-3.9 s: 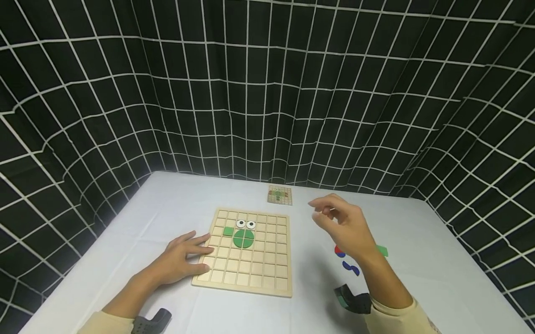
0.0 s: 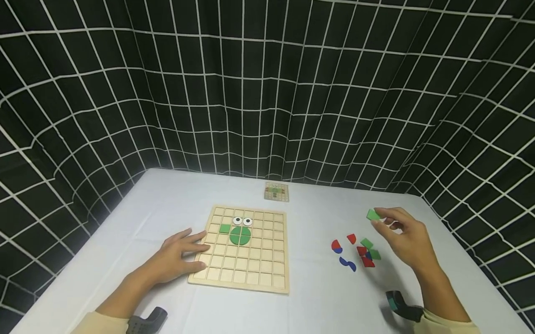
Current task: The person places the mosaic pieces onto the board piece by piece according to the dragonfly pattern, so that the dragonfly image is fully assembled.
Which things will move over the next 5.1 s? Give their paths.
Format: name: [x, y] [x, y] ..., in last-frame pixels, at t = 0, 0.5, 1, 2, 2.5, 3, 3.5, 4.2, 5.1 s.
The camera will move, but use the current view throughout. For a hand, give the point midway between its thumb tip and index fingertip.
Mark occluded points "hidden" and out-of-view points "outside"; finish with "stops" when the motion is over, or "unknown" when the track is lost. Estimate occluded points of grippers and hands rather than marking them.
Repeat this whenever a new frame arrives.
green square tile: [374, 215] [346, 213] [308, 211] [230, 213] [224, 229] [223, 235] stops
right hand: [379, 216] [351, 216] [313, 213] [235, 215] [227, 228] [227, 235] [226, 238] [231, 218] [307, 208]

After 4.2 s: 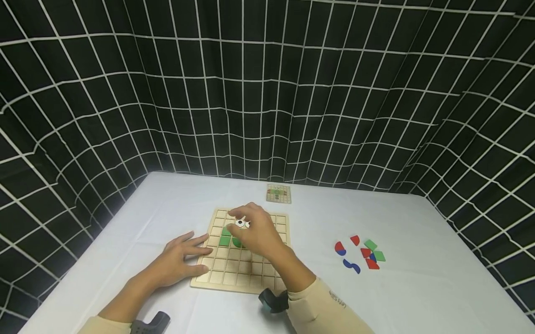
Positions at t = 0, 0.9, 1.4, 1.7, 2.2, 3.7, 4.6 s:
red quarter-circle tile: [339, 246] [339, 246] [339, 246] [339, 246] [339, 246] [340, 247] [342, 231]
right hand: [233, 221] [310, 210] [341, 218] [346, 223] [348, 234] [344, 247] [348, 233]

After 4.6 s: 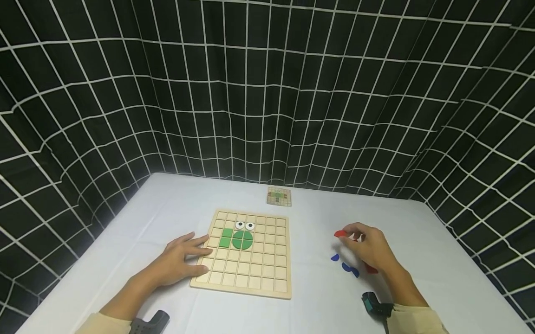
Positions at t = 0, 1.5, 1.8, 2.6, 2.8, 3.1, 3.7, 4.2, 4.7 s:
red quarter-circle tile: [341, 234] [279, 214] [261, 216] [231, 224] [226, 225] [222, 227] [218, 229] stops
right hand: [347, 236] [285, 217] [267, 220] [236, 225] [232, 228] [228, 228] [224, 230] stops

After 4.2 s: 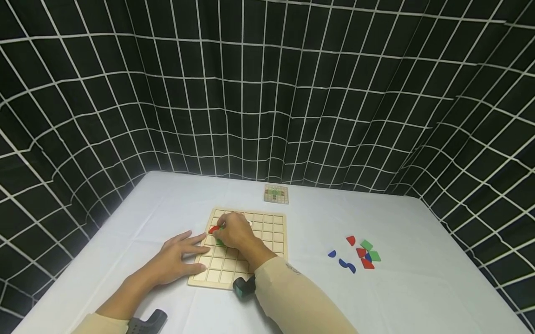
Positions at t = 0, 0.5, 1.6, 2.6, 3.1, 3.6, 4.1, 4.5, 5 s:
right hand: [220, 230] [220, 230] [263, 203] [345, 209] [361, 215] [360, 230] [354, 238] [351, 237] [348, 241]

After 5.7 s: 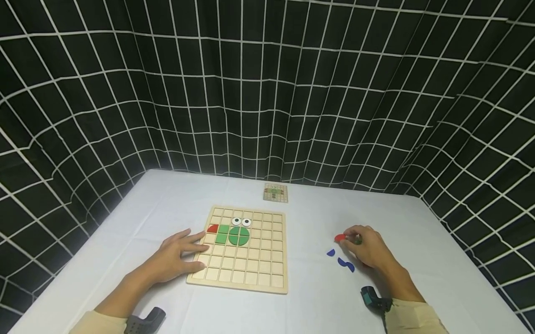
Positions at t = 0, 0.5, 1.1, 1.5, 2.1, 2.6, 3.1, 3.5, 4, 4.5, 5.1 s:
red quarter-circle tile: [340, 238] [339, 225] [325, 214] [300, 211] [248, 214] [218, 219] [213, 226] [211, 233] [210, 237] stops
right hand: [349, 240] [348, 228] [335, 219] [309, 214] [256, 218] [226, 222] [219, 228] [218, 234] [218, 238] [218, 239] [220, 223]

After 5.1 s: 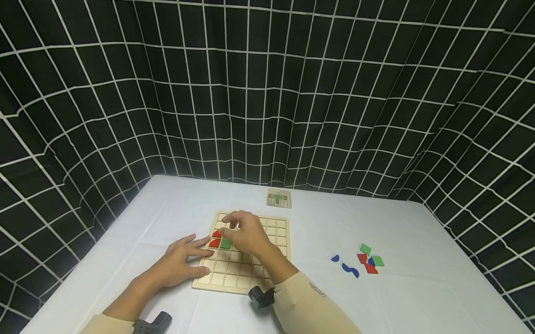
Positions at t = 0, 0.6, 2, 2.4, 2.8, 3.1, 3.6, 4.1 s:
green square tile: [365, 249] [365, 249] [365, 249] [365, 249] [366, 248] [366, 246] [369, 244] [366, 229]
right hand: [226, 227] [269, 215] [376, 231] [376, 243] [374, 250] [374, 249] [377, 248] [373, 232]

